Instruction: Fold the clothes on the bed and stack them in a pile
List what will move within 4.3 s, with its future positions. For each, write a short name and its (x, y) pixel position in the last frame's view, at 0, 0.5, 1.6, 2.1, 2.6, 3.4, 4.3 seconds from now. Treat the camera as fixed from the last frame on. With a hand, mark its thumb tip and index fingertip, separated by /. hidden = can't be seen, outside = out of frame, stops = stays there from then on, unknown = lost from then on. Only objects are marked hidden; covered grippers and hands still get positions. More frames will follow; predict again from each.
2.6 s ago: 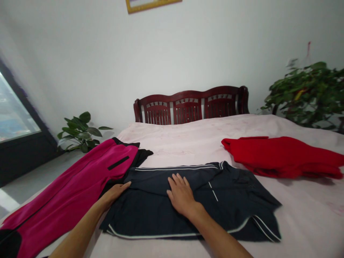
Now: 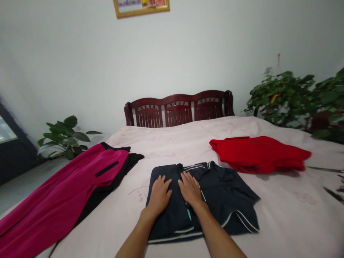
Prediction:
navy jacket with white stripes: (203, 199) (200, 199) (168, 197) (186, 194) (194, 190) (191, 193) (193, 197)
left hand: (168, 190)/(169, 179) (161, 187)/(161, 188) (133, 181)/(135, 178) (165, 177)/(162, 166) (208, 189)/(203, 175) (224, 253)/(218, 215) (166, 202)/(167, 193)
right hand: (180, 179)/(181, 173) (182, 178)/(183, 171) (149, 195)/(149, 189) (179, 173)/(162, 172) unknown

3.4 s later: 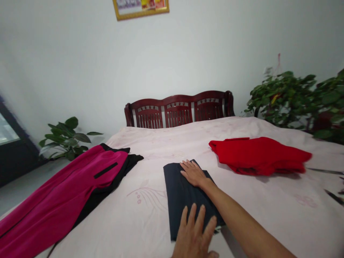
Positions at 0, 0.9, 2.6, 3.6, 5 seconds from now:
navy jacket with white stripes: (189, 195) (190, 199) (259, 150) stops
magenta jacket with black sleeves: (62, 199) (62, 199) (62, 199) (62, 199) (126, 215)
left hand: (221, 257)/(215, 218) (164, 204)/(164, 195) (169, 208)/(175, 203) (95, 214)/(95, 199) (160, 198)/(162, 184)
right hand: (182, 171)/(181, 164) (196, 179)/(194, 178) (235, 173)/(239, 165) (202, 188)/(199, 183) (202, 186)/(198, 184)

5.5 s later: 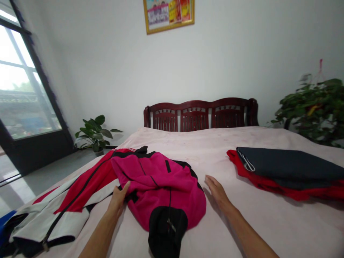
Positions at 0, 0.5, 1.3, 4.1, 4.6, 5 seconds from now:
magenta jacket with black sleeves: (162, 193) (163, 193) (182, 191) (185, 194) (183, 195) (187, 191)
right hand: (206, 177)/(204, 174) (167, 184)/(166, 173) (212, 176)/(217, 162) (231, 162)/(232, 160) unknown

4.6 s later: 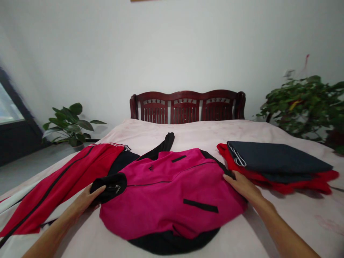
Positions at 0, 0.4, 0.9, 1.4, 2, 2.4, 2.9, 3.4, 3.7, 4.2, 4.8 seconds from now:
magenta jacket with black sleeves: (172, 193) (176, 190) (169, 194) (170, 191) (167, 190) (175, 202) (175, 196) (177, 188) (176, 185) (181, 189) (184, 194)

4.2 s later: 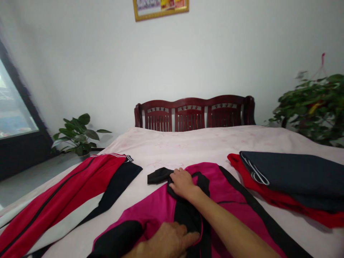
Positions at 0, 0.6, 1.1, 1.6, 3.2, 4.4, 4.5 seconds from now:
magenta jacket with black sleeves: (188, 211) (192, 221) (194, 223) (171, 199) (181, 227) (187, 234) (187, 233)
left hand: (184, 251)/(198, 237) (170, 246)/(185, 239) (148, 230)/(155, 227) (128, 166)/(129, 168) (132, 236)/(136, 217) outside/(130, 255) outside/(130, 256)
right hand: (170, 184)/(170, 178) (213, 172)/(204, 175) (281, 195)/(291, 180) (189, 123)/(188, 116) (245, 219)/(241, 203) (215, 246)/(207, 226) (215, 246)/(207, 227)

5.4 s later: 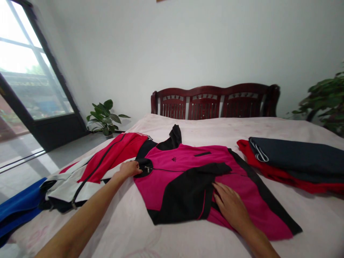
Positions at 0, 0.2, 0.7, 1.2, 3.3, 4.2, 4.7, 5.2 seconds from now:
magenta jacket with black sleeves: (199, 184) (198, 184) (200, 185) (202, 187) (212, 184) (205, 185) (202, 185) (200, 185)
left hand: (142, 171)/(138, 171) (146, 166)/(142, 169) (152, 169)/(149, 171) (156, 192)/(154, 187) (165, 174)/(166, 173) (142, 168)/(140, 161) (143, 187)/(146, 179) unknown
right hand: (217, 193)/(211, 185) (216, 194)/(211, 185) (186, 182)/(178, 179) (167, 184)/(163, 187) unknown

